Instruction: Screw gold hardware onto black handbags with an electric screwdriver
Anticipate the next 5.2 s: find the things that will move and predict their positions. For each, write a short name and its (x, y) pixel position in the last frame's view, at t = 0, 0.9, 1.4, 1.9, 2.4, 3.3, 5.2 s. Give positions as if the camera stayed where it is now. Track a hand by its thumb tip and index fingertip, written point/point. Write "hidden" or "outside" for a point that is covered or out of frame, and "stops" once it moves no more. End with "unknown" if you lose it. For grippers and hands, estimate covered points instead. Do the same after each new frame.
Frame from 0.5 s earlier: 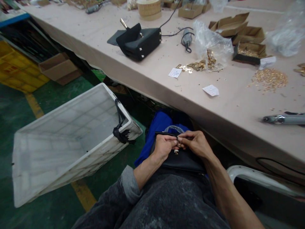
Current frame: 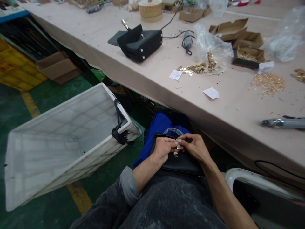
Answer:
gold clasp piece: (179, 146) (180, 147) (179, 145) (179, 137) (182, 138) (181, 140) hidden
left hand: (182, 142)/(179, 143) (179, 142)/(178, 147) (178, 141)/(175, 143) (179, 138)/(180, 137) (181, 138)/(187, 138) (178, 139)/(182, 140) unknown
right hand: (177, 140)/(178, 142) (179, 141)/(179, 143) (182, 148)/(178, 142) (183, 138)/(180, 139) (184, 140)/(184, 145) (183, 140)/(182, 146) unknown

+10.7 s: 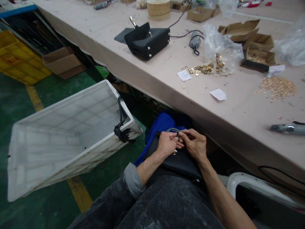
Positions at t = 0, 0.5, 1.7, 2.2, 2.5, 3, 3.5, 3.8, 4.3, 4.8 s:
black handbag: (180, 162) (179, 161) (184, 159) (188, 159) (188, 159) (188, 159) (185, 159) (184, 159) (185, 159) (187, 159)
gold clasp piece: (179, 137) (178, 136) (182, 137) (185, 134) stops
gold backing plate: (180, 136) (179, 135) (183, 136) (186, 134) (186, 134) (186, 134) (185, 135) (184, 134) (185, 134) (186, 135)
left hand: (179, 138)/(184, 137) (177, 138)/(184, 137) (184, 140)/(185, 140) (184, 139)/(185, 137) (184, 140)/(186, 134) (183, 140)/(184, 136) (181, 138)/(185, 134) (180, 138)/(184, 134) (183, 138)/(186, 135) (185, 139)/(187, 137)
right hand: (181, 132)/(180, 133) (182, 134)/(180, 132) (185, 136)/(181, 133) (188, 137)/(183, 133) (188, 138)/(184, 133) (187, 137)/(184, 133) (189, 135)/(184, 131) stops

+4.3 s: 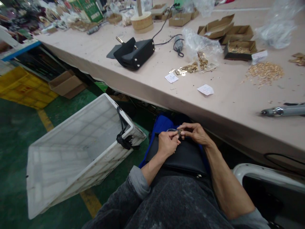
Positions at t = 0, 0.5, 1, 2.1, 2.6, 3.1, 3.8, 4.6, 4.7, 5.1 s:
black handbag: (183, 156) (184, 156) (184, 156) (183, 161) (184, 151) (187, 154) (188, 153) (187, 150) stops
grey electric screwdriver: (286, 111) (286, 111) (286, 111) (286, 111) (286, 111) (301, 111) outside (289, 88) (289, 88) (282, 89)
left hand: (179, 136)/(181, 133) (181, 137)/(183, 135) (179, 136)/(183, 136) (182, 135)/(185, 135) stops
right hand: (182, 134)/(178, 130) (183, 134)/(179, 130) (183, 134)/(180, 131) (182, 133)/(180, 132) (263, 103)/(267, 102) outside outside outside outside outside

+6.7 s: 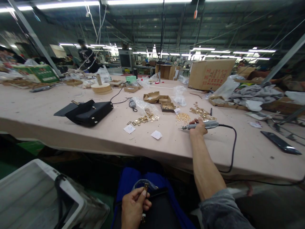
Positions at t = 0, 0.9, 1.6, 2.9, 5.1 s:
black handbag: (156, 209) (157, 211) (156, 212) (153, 227) outside
gold clasp piece: (146, 186) (146, 187) (146, 186) (144, 191) (142, 193)
gold backing plate: (146, 186) (146, 186) (146, 186) (144, 190) (142, 192)
grey electric screwdriver: (201, 125) (202, 127) (203, 125) (170, 163) (166, 168)
right hand: (201, 117)/(201, 122) (199, 120)/(202, 124) (200, 118)/(202, 122) (159, 158)/(163, 161) (157, 163)/(161, 166)

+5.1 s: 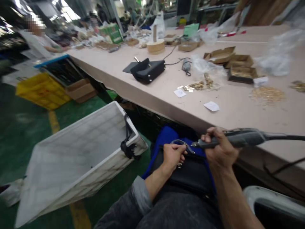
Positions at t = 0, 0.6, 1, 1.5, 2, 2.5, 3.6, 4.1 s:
grey electric screwdriver: (231, 140) (232, 140) (231, 140) (230, 140) (228, 140) (224, 140) outside outside
right hand: (219, 130)/(221, 135) (217, 129)/(217, 134) (217, 129)/(216, 134) (214, 129)/(213, 134) (211, 130)/(210, 135) (203, 131)/(205, 139) (301, 138)/(295, 143) outside

